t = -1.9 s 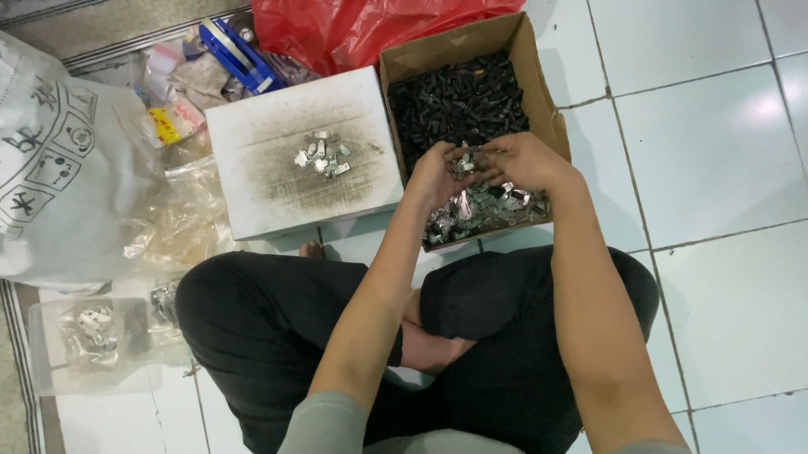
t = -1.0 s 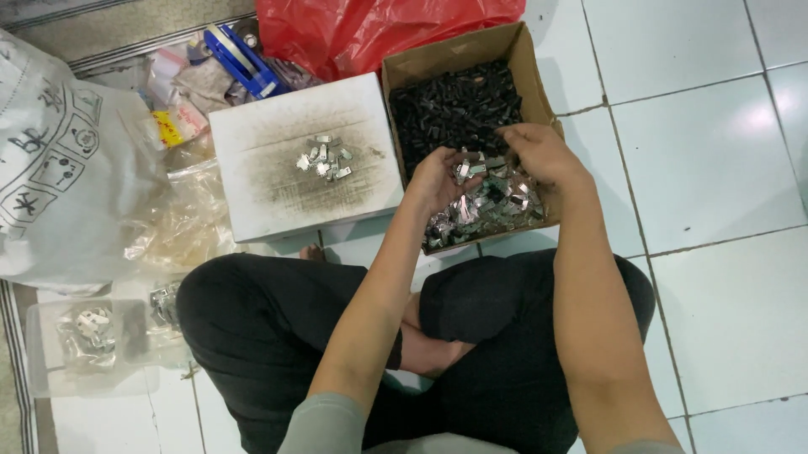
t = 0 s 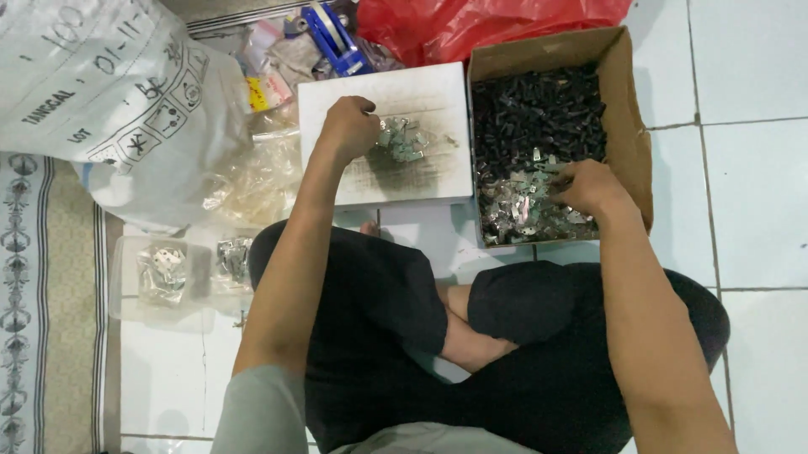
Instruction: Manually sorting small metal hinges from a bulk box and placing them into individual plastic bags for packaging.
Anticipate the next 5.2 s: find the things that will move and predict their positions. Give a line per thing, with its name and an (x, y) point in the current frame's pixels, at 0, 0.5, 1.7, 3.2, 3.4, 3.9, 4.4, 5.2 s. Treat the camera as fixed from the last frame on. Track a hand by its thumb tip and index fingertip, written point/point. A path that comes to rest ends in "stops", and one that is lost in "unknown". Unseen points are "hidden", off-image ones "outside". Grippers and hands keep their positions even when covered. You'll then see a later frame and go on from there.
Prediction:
left hand: (370, 119)/(368, 108) (513, 201)/(517, 196) (521, 201)/(516, 207) (533, 198)/(535, 196) (535, 193)/(534, 200) (542, 191)/(543, 184) (542, 175)/(538, 173) (547, 169)/(548, 167)
right hand: (553, 195)/(555, 181) (557, 204)/(537, 191) (565, 199)/(568, 192) (564, 200)/(564, 188) (562, 201)/(557, 194) (566, 192)/(567, 191) (563, 180)/(563, 185) (582, 169)/(579, 165)

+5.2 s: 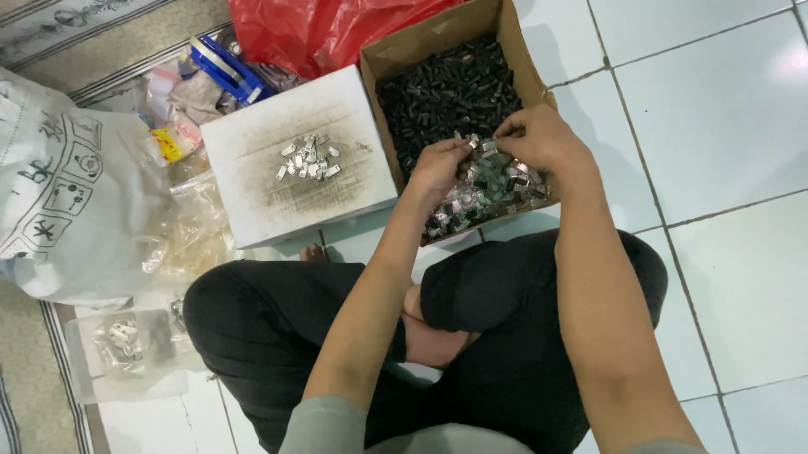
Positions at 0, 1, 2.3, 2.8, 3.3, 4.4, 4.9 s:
pile of small metal hinges: (309, 158) (309, 158) (309, 158) (309, 158) (309, 158) (309, 158) (329, 148)
handful of small metal hinges: (481, 146) (462, 143) (460, 148) (469, 154) (468, 150) (367, 141) hidden
left hand: (470, 148)/(473, 145) (450, 149)/(456, 144) (442, 143)/(447, 142) (459, 154)/(457, 153) (469, 153)/(470, 157) (358, 147)/(357, 136) (288, 151)/(292, 135)
right hand: (496, 142)/(495, 139) (478, 144)/(480, 148) (481, 162)/(482, 154) (472, 146)/(475, 151) (474, 151)/(480, 150) (367, 138)/(365, 130) (353, 123)/(342, 114)

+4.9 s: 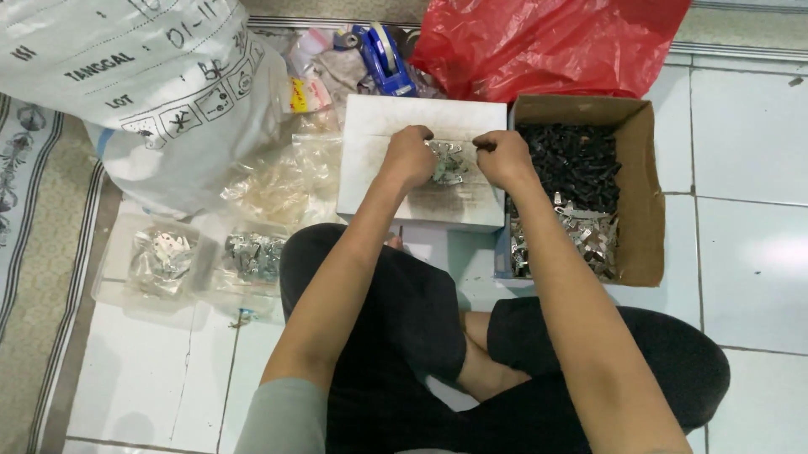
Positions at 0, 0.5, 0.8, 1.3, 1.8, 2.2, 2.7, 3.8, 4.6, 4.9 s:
small clear plastic bag: hidden hidden hidden hidden hidden hidden hidden (311, 125) (302, 93) (388, 213)
left hand: (423, 149)/(426, 137) (412, 160)/(415, 143) (418, 172)/(423, 151) (412, 189)/(411, 178) (412, 252)/(416, 252) (323, 196)/(327, 190) (295, 154)/(295, 152) (313, 123)/(312, 121) (285, 88)/(285, 82) (378, 203)/(374, 208)
right hand: (484, 150)/(475, 139) (469, 166)/(464, 142) (460, 170)/(453, 145) (452, 272)/(444, 257) (432, 285)/(434, 286) (425, 290)/(427, 288) (434, 275)/(432, 289) (427, 269)/(424, 290) (425, 270)/(423, 285) (420, 252)/(423, 230)

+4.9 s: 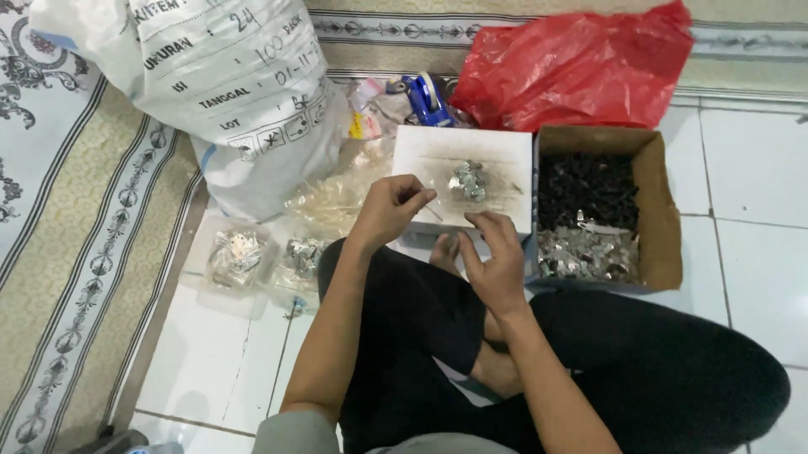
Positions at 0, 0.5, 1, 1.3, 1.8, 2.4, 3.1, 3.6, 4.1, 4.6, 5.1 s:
small clear plastic bag: (437, 204) (465, 270) (475, 270) (479, 247) (483, 183) (423, 142) (427, 152) (433, 160) (441, 159) stops
few small metal hinges: hidden hidden hidden hidden hidden hidden hidden (482, 155) (473, 128) (456, 141) (453, 145)
left hand: (430, 196)/(426, 201) (477, 269)/(467, 263) (465, 276)/(469, 254) (494, 270)/(492, 224) (500, 199)/(499, 159) (437, 154)/(421, 126) (443, 161)/(432, 139) (447, 169)/(439, 143) (453, 168)/(444, 143) stops
right hand: (463, 230)/(466, 211) (469, 273)/(464, 280) (487, 278)/(488, 269) (497, 240)/(497, 239) (505, 174)/(506, 177) (462, 196)/(490, 165) (469, 178)/(468, 161) (485, 159)/(486, 144) (470, 134)/(475, 115) (459, 143)/(459, 132) (456, 146)/(455, 137)

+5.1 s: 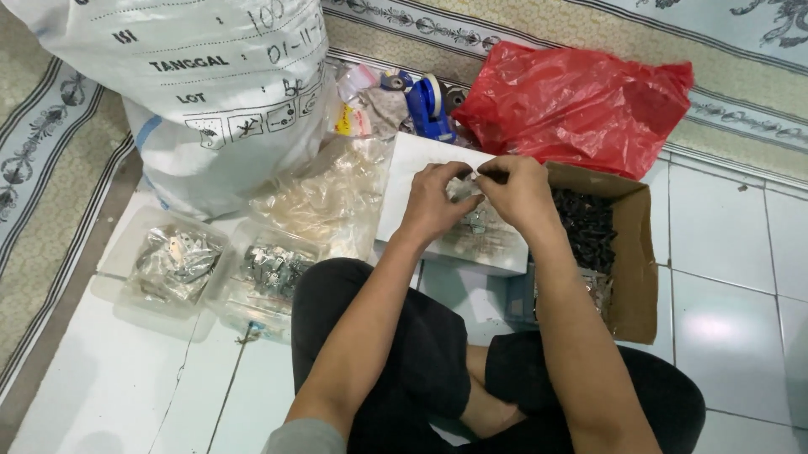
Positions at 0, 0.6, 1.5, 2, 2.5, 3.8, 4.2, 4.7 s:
small clear plastic bag: (463, 189) (448, 174) (460, 188) (464, 189) (460, 179) (446, 167) stops
pile of small metal hinges: (477, 218) (464, 208) (471, 206) stops
few small metal hinges: hidden hidden (509, 177) (483, 174) hidden hidden hidden hidden
left hand: (479, 201)/(473, 172) (467, 183)/(451, 158) (476, 200)/(464, 174) (477, 204)/(467, 176) (476, 191)/(461, 163) (465, 176)/(445, 152) stops
right hand: (480, 179)/(479, 167) (476, 237)/(469, 199) (514, 177)/(507, 175) (487, 176)/(485, 173) (519, 179)/(517, 174) (479, 159)/(485, 155) (492, 138)/(497, 132) (490, 167)/(493, 152)

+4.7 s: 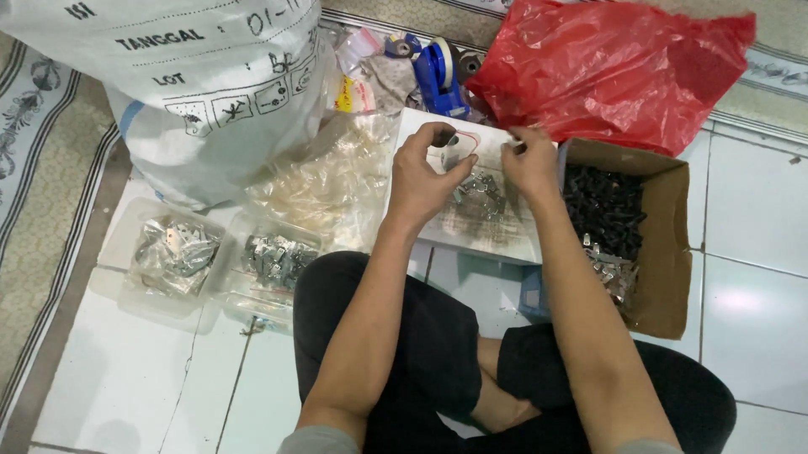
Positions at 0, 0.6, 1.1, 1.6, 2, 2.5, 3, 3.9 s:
small clear plastic bag: (457, 151) (454, 162) (462, 171) (461, 172) (462, 172) (455, 166) (455, 169) (464, 172)
pile of small metal hinges: (478, 194) (477, 200) (479, 215) (479, 215) (479, 215) (483, 202) (470, 198) (476, 214)
few small metal hinges: hidden (482, 177) (524, 154) (483, 154) (472, 158) hidden hidden hidden
few small metal hinges: hidden hidden hidden hidden hidden hidden (475, 185) (485, 148)
left hand: (477, 162)/(455, 134) (475, 172)/(456, 147) (481, 184)/(465, 157) (479, 185)/(462, 160) (479, 184)/(463, 161) (469, 174)/(454, 154) (470, 177)/(453, 162) (482, 185)/(464, 161)
right hand: (506, 146)/(510, 129) (474, 185)/(475, 166) (504, 156)/(517, 139) (470, 152)/(482, 134) (472, 149)/(474, 145) (462, 223)/(503, 193) (485, 193)/(485, 196) (484, 153)/(493, 141)

